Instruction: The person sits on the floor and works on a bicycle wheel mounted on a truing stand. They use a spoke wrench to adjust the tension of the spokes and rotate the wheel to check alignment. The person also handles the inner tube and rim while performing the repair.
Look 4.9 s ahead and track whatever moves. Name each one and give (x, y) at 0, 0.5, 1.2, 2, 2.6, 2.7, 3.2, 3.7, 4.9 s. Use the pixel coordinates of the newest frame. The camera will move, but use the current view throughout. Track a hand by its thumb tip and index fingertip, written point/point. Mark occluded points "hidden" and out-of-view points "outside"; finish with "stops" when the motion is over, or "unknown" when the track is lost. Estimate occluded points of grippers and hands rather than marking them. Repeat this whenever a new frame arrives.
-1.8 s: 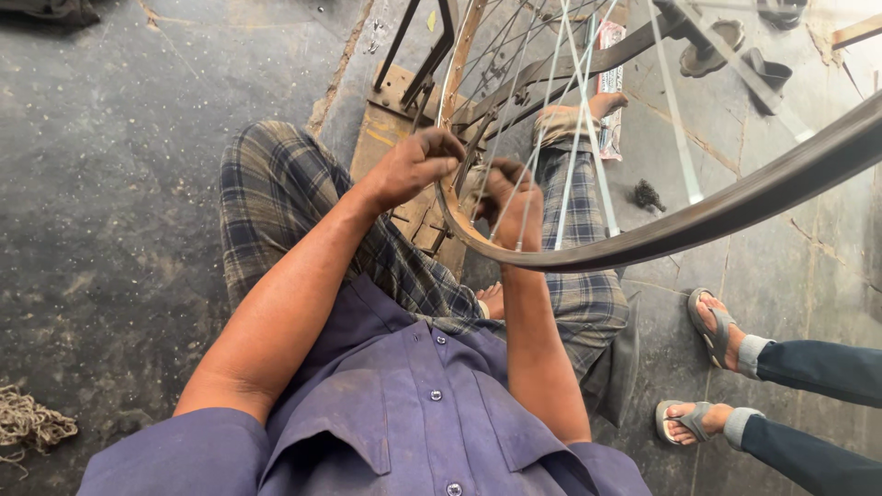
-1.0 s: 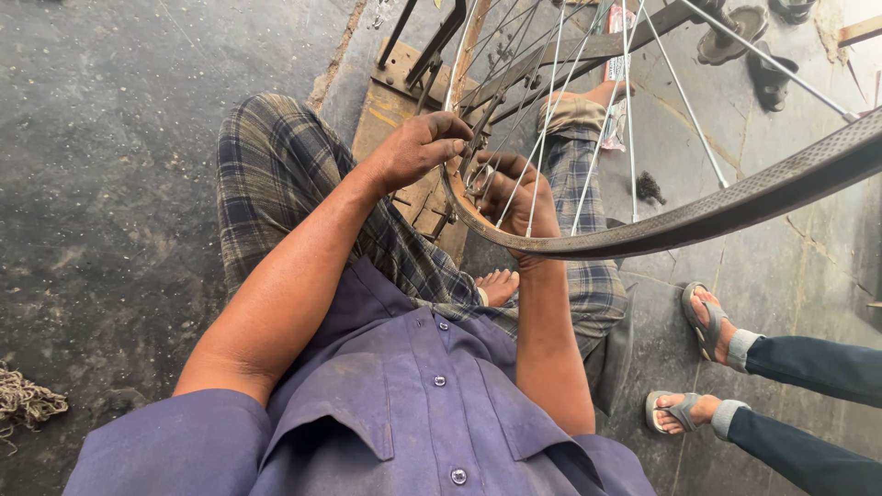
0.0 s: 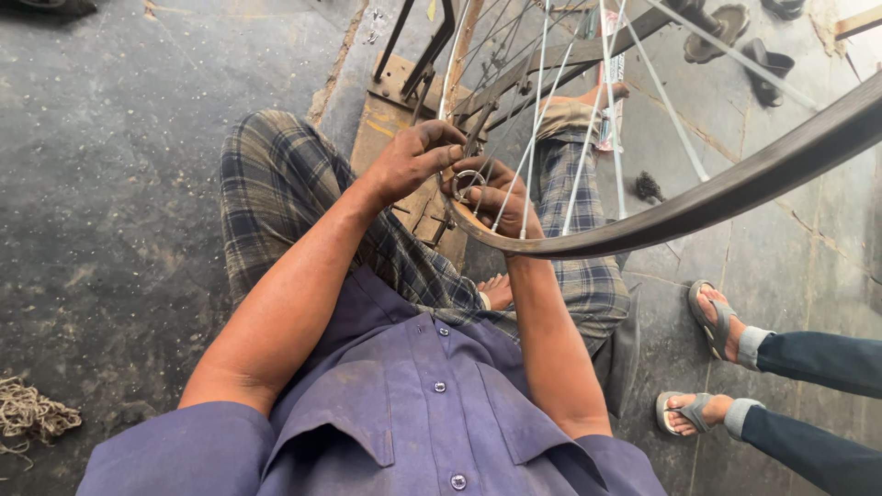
round metal spoke wrench: (469, 186) (471, 186) (475, 186) (473, 188) (486, 181) (480, 179) (480, 189) (474, 192) (508, 200)
left hand: (459, 152)/(460, 139) (486, 166)/(468, 113) (465, 145)/(469, 124) (464, 148)/(475, 137) (459, 134)/(457, 123) (465, 150)/(462, 130) stops
right hand: (474, 190)/(462, 163) (474, 166)/(469, 159) (493, 174)/(480, 163) (470, 195)/(479, 190) (489, 169)/(485, 157) (478, 175)/(476, 164) (489, 191)/(477, 173) (493, 191)/(464, 172) (507, 192)/(507, 181)

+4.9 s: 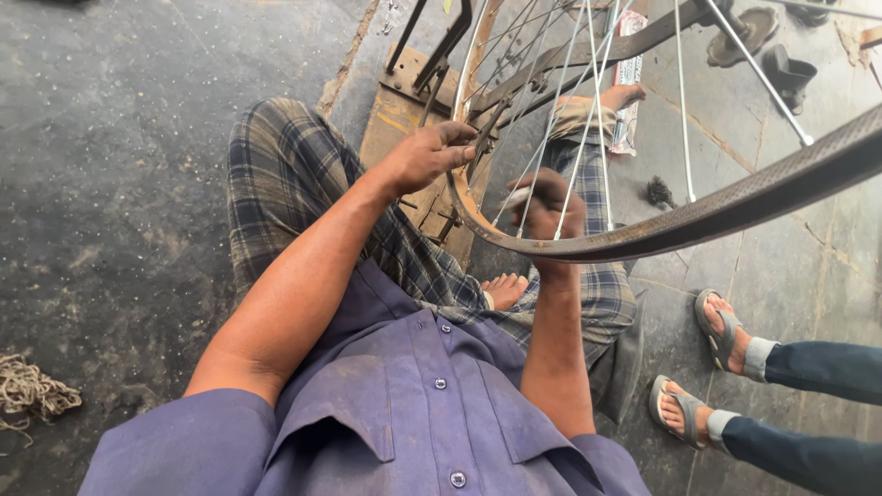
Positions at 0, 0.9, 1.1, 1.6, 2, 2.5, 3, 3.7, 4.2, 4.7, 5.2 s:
spoked bicycle wheel: (631, 117) (629, 124) (627, 126) (628, 126) (628, 128) (625, 123) (629, 122) (627, 120) (629, 123) (634, 114) (653, 91)
round metal spoke wrench: (517, 198) (485, 183) (481, 183) (484, 186) (479, 182) (514, 160) (492, 190) (477, 190) (475, 188) (486, 204) (481, 192)
left hand: (473, 150)/(473, 131) (478, 138)/(467, 121) (479, 142)/(466, 119) (479, 146)/(468, 120) (479, 147)/(466, 119) (470, 136)/(461, 109) (482, 135)/(468, 111) (479, 136)/(465, 125) (480, 140)/(468, 133) stops
right hand: (516, 190)/(517, 179) (498, 196)/(481, 160) (487, 186)/(475, 160) (491, 189)/(478, 161) (460, 187)/(476, 174) (517, 170)/(522, 167) (489, 186)/(482, 170) (493, 189)/(464, 165) (470, 187)/(476, 178) (496, 199)/(482, 166) (469, 194)/(480, 182)

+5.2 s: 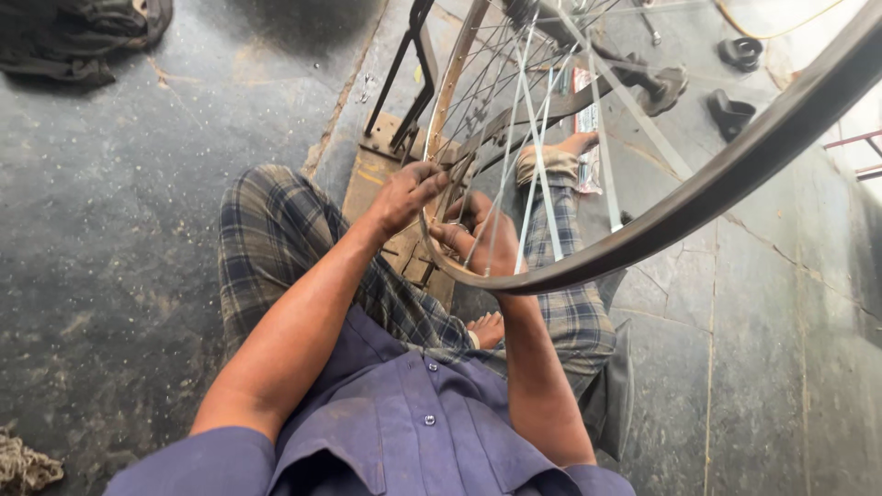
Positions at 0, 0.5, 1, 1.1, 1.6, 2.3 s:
spoked bicycle wheel: (599, 138) (595, 146) (582, 166) stops
round metal spoke wrench: (458, 234) (498, 216) (466, 213) (461, 208) (455, 222) (449, 228)
left hand: (449, 187)/(444, 186) (456, 209)/(443, 154) (448, 185)/(442, 166) (449, 187)/(439, 164) (446, 184)/(443, 168) (442, 183)/(457, 186)
right hand: (447, 237)/(456, 226) (507, 213)/(502, 197) (468, 205)/(466, 196) (462, 202)/(460, 193) (455, 221)/(456, 206) (461, 231)/(451, 214)

